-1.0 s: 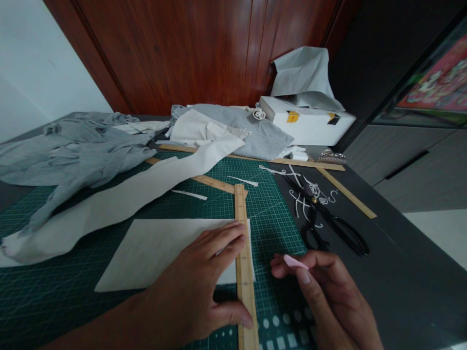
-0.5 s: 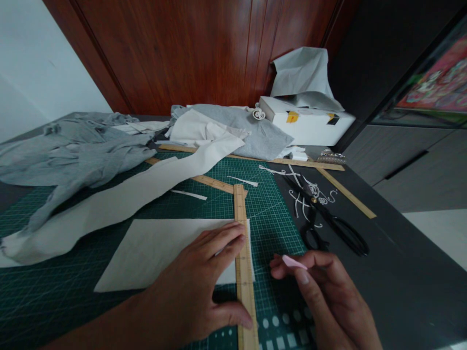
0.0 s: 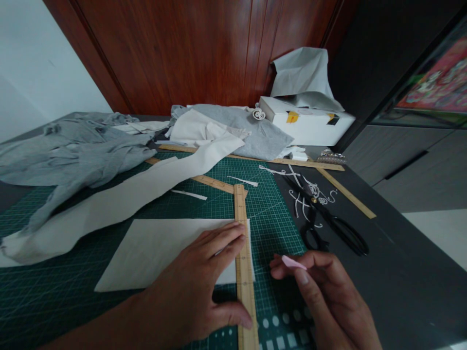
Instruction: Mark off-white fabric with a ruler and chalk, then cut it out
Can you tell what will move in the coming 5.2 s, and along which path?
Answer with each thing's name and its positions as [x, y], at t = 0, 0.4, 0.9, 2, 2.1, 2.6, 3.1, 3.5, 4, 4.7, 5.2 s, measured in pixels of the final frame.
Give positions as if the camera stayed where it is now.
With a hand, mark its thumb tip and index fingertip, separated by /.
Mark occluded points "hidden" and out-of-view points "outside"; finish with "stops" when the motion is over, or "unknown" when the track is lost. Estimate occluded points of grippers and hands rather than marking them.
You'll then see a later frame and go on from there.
pink tailor's chalk: [293, 262] [292, 263] [283, 268] [279, 273] [279, 273] [275, 275] [275, 274] [275, 274] [275, 275] [274, 277] [272, 269]
left hand: [249, 332]/[250, 240] [249, 330]/[248, 239] [249, 328]/[251, 239] [250, 330]/[251, 240] [249, 327]/[251, 240] [249, 325]/[251, 238] [249, 326]/[248, 238] [248, 324]/[248, 237] [247, 325]/[249, 239] [245, 318]/[252, 246] [244, 314]/[252, 247]
right hand: [298, 266]/[288, 269] [297, 266]/[287, 268] [292, 275]/[287, 277] [286, 276]/[281, 268] [285, 275]/[279, 270] [281, 277]/[275, 273] [281, 278]/[275, 272] [281, 278]/[274, 273] [279, 279]/[273, 275] [278, 280]/[272, 277] [275, 275]/[270, 268]

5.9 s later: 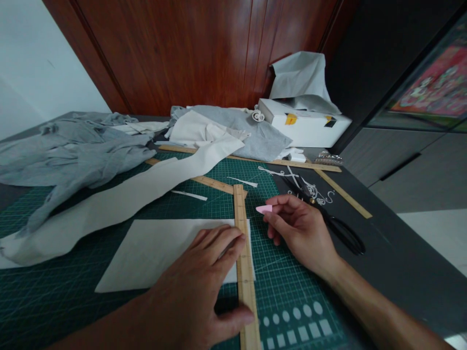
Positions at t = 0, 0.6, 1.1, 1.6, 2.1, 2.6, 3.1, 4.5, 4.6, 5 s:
pink tailor's chalk: [264, 209] [260, 215] [259, 216] [259, 216] [257, 217] [255, 219] [254, 218] [252, 220] [252, 220] [253, 225]
right hand: [261, 212]/[267, 208] [257, 217]/[260, 215] [256, 217]/[258, 215] [256, 218]/[258, 215] [255, 219]/[255, 216] [252, 219]/[251, 216] [251, 219]/[250, 216] [249, 223]/[246, 223] [250, 224]/[246, 225] [250, 227]/[247, 231]

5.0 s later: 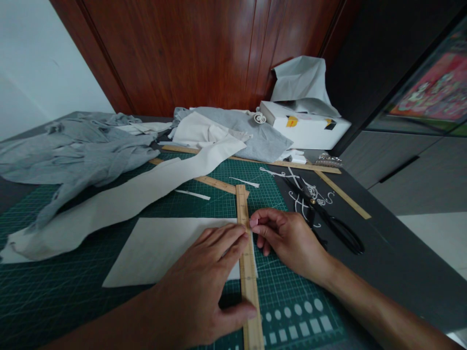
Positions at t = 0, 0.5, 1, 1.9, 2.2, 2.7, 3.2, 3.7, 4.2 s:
wooden ruler: [248, 270] [248, 270] [248, 271] [248, 271] [248, 272] [247, 272] [247, 273] [246, 276] [234, 270]
pink tailor's chalk: [255, 224] [256, 231] [256, 243] [261, 270] [262, 276] [263, 282] [264, 284] [280, 258] [285, 254]
left hand: [248, 308]/[255, 242] [250, 310]/[256, 242] [251, 312]/[254, 245] [251, 310]/[254, 243] [251, 310]/[253, 243] [252, 311]/[255, 243] [252, 312]/[257, 245] [237, 270]/[255, 247] [224, 242]/[229, 249]
right hand: [252, 225]/[249, 230] [253, 233]/[250, 239] [254, 245]/[252, 253] [258, 277]/[257, 289] [257, 281]/[260, 294] [256, 289]/[260, 299] [257, 292]/[262, 302] [277, 263]/[274, 259] [287, 261]/[283, 255]

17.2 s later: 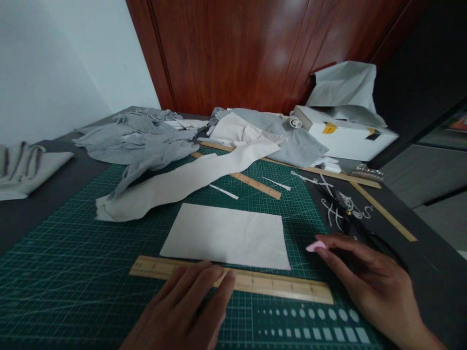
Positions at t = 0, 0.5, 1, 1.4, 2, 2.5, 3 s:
wooden ruler: [230, 279] [215, 288] [205, 270] [197, 256] [206, 256] [215, 258] [222, 255]
pink tailor's chalk: [315, 246] [331, 240] [335, 236] [255, 257] [262, 263] stops
left hand: [216, 305]/[235, 281] [197, 296]/[203, 297] unknown
right hand: [320, 250]/[314, 244] [334, 245]/[333, 236] [335, 241]/[337, 237] [264, 258]/[250, 253] [267, 266]/[259, 266] [268, 267]/[257, 263] [267, 266]/[256, 258]

